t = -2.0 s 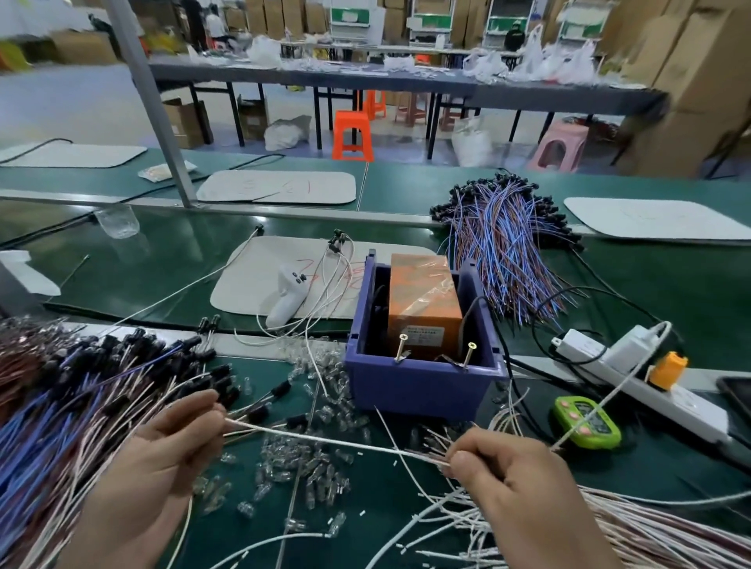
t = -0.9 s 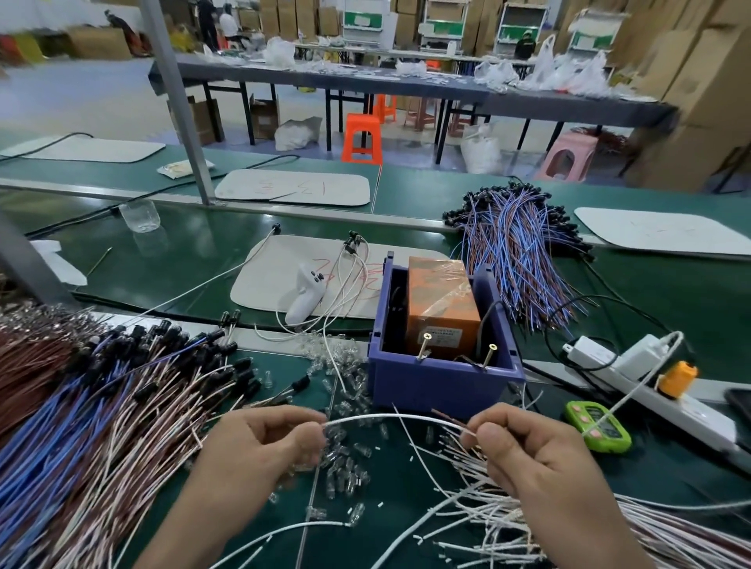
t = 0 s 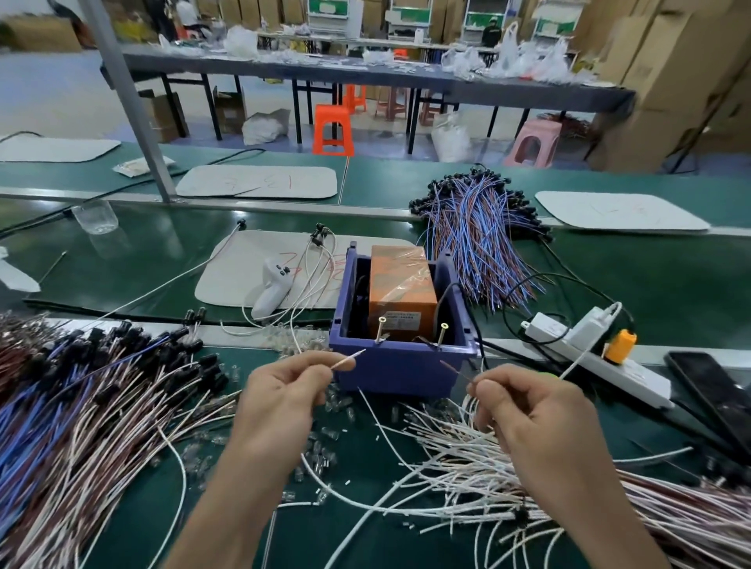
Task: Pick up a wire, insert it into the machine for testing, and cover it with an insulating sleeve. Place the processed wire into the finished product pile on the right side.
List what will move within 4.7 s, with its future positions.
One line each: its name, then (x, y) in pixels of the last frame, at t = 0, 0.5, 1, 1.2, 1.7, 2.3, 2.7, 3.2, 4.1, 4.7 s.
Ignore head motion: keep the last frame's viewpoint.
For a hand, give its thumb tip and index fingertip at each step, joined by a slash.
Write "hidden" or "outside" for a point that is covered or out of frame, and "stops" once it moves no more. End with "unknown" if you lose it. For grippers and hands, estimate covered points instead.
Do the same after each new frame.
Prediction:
white and brown wire with black socket: (452, 460) (472, 405) (472, 399) (471, 398) (472, 397) (472, 398) (486, 421) (521, 463) (483, 442) (530, 421)
left hand: (325, 367)/(350, 360) (367, 347)/(369, 348) (354, 361)/(357, 365) (354, 360)/(356, 367) (354, 359)/(355, 365) (352, 353)/(355, 358) (384, 384)/(378, 383) (367, 449)/(391, 423) (393, 415)/(413, 428) (486, 430)/(508, 429)
right hand: (476, 385)/(467, 401) (463, 355)/(467, 369) (464, 349)/(468, 361) (461, 350)/(467, 363) (461, 347)/(467, 357) (458, 340)/(463, 351) (497, 385)/(511, 391) (515, 448)/(530, 458) (500, 457)/(502, 457) (527, 425)/(534, 440)

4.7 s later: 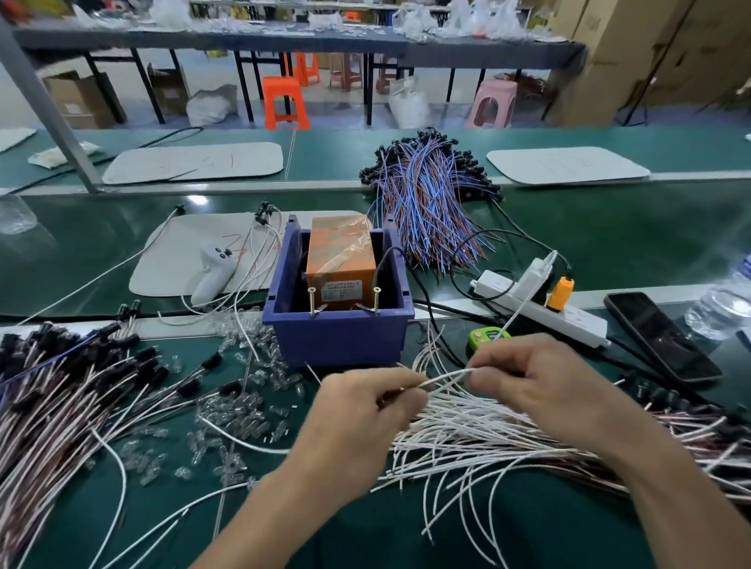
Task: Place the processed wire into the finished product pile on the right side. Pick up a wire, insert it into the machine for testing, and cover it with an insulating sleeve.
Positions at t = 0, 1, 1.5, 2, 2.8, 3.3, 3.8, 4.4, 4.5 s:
white and brown wire with black socket: (464, 373) (597, 415) hidden hidden hidden hidden hidden hidden hidden
white and brown wire with black socket: hidden hidden hidden hidden hidden hidden (88, 369) (62, 409) (70, 409)
left hand: (422, 387)/(440, 383) (503, 414)/(506, 407) (511, 425)/(519, 417) (447, 401)/(445, 396) (27, 441)/outside (26, 419)/(10, 388) (80, 394)/(85, 375) (42, 423)/(48, 422) (39, 424)/(45, 423)
right hand: (463, 378)/(468, 390) (712, 427)/(685, 418) (617, 439)/(609, 389) (470, 430)/(471, 368) (38, 418)/(7, 404) (95, 371)/(76, 366) (111, 339)/(92, 355) (186, 350)/(176, 374) (204, 351)/(193, 373)

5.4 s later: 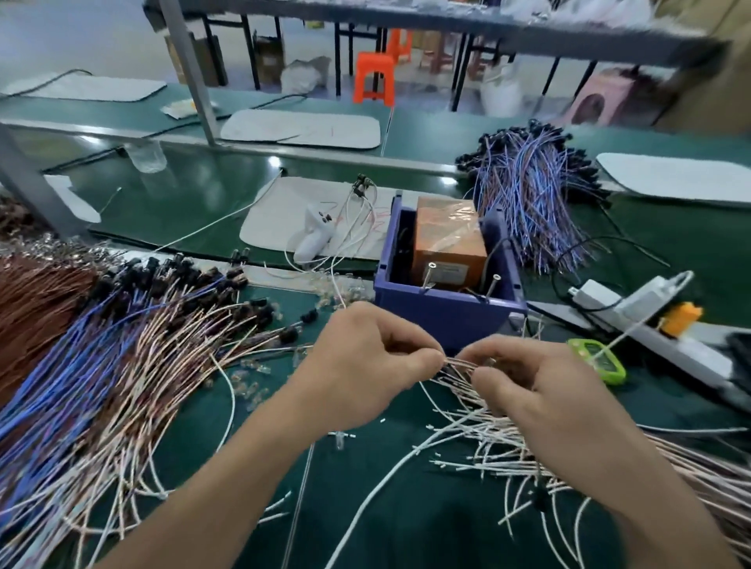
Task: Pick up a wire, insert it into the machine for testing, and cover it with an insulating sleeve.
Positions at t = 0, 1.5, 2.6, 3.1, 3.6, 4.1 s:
white and brown wire with black socket: (458, 364) (502, 358) (497, 432) (511, 395) (525, 371) (517, 369)
left hand: (435, 356)/(443, 367) (277, 325)/(277, 309) (351, 356)/(345, 388) (424, 301)/(423, 313) (403, 299)/(401, 303) (388, 294)/(389, 313)
right hand: (469, 366)/(453, 360) (515, 356)/(507, 358) (526, 341)/(519, 340) (537, 292)/(542, 301) (531, 294)/(537, 302) (526, 289)/(533, 299)

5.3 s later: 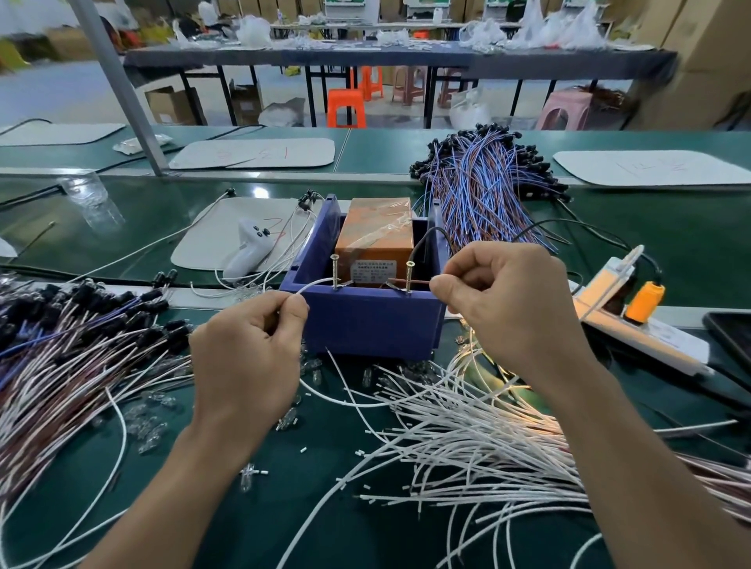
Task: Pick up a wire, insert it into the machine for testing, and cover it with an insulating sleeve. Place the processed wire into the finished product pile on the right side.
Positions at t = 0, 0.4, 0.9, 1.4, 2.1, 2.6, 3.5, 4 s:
white and brown wire with black socket: (428, 378) (433, 385) (417, 358) (334, 365) (349, 373) (418, 399) (748, 492) (735, 481)
left hand: (295, 293)/(304, 317) (271, 287)/(294, 307) (245, 327)/(258, 303) (355, 385)/(363, 377) (275, 343)/(268, 343) (137, 269)/(128, 248) (626, 454)/(647, 455) (601, 469)/(618, 466)
right hand: (429, 278)/(441, 289) (475, 301)/(485, 322) (426, 340)/(471, 374) (348, 381)/(316, 272) (431, 429)/(435, 418) (425, 402)/(430, 424) outside outside

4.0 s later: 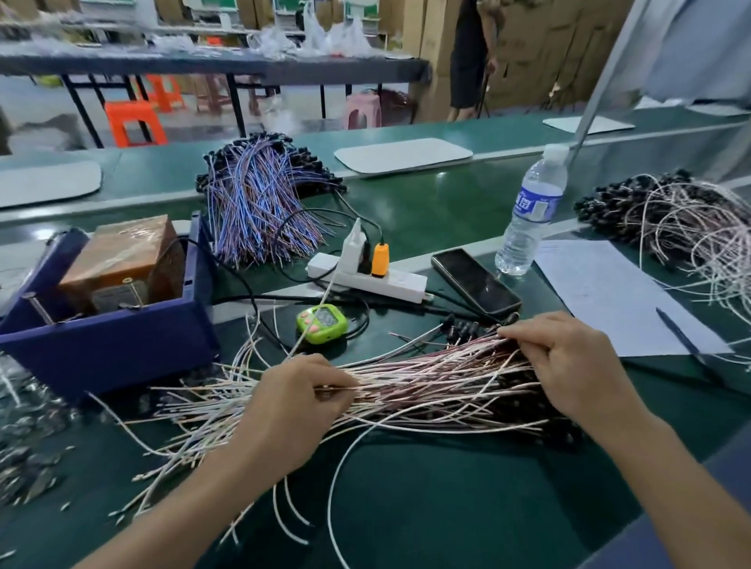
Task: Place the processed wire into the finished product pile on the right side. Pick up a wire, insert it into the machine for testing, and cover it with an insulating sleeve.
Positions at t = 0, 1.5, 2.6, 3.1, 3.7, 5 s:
left hand: (354, 393)/(361, 386) outside outside outside outside outside
right hand: (520, 346)/(500, 333) outside outside outside outside outside

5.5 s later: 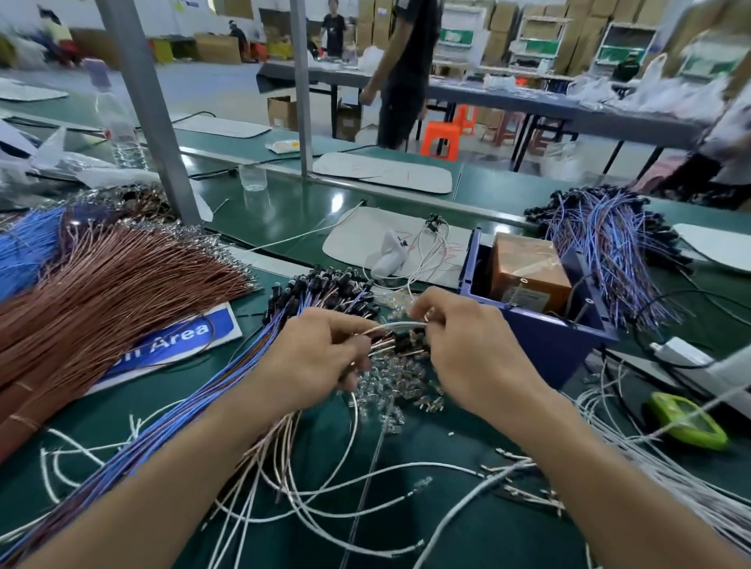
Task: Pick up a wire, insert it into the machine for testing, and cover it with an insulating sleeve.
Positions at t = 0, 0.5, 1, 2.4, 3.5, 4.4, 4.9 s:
white and brown wire with black socket: (381, 328) (466, 387) (510, 404) (535, 376) (603, 414) (511, 457) (495, 468)
left hand: (362, 340)/(381, 331) (409, 370)/(418, 381) (494, 402)/(499, 402) (464, 371)/(473, 363) (462, 395)/(473, 394) (461, 380)/(470, 376) (457, 366)/(474, 380)
right hand: (439, 324)/(410, 321) (557, 420)/(553, 446) (524, 404)/(518, 432) (531, 383)/(530, 397) (634, 400)/(613, 400) (495, 411)/(490, 441) (524, 400)/(505, 416)

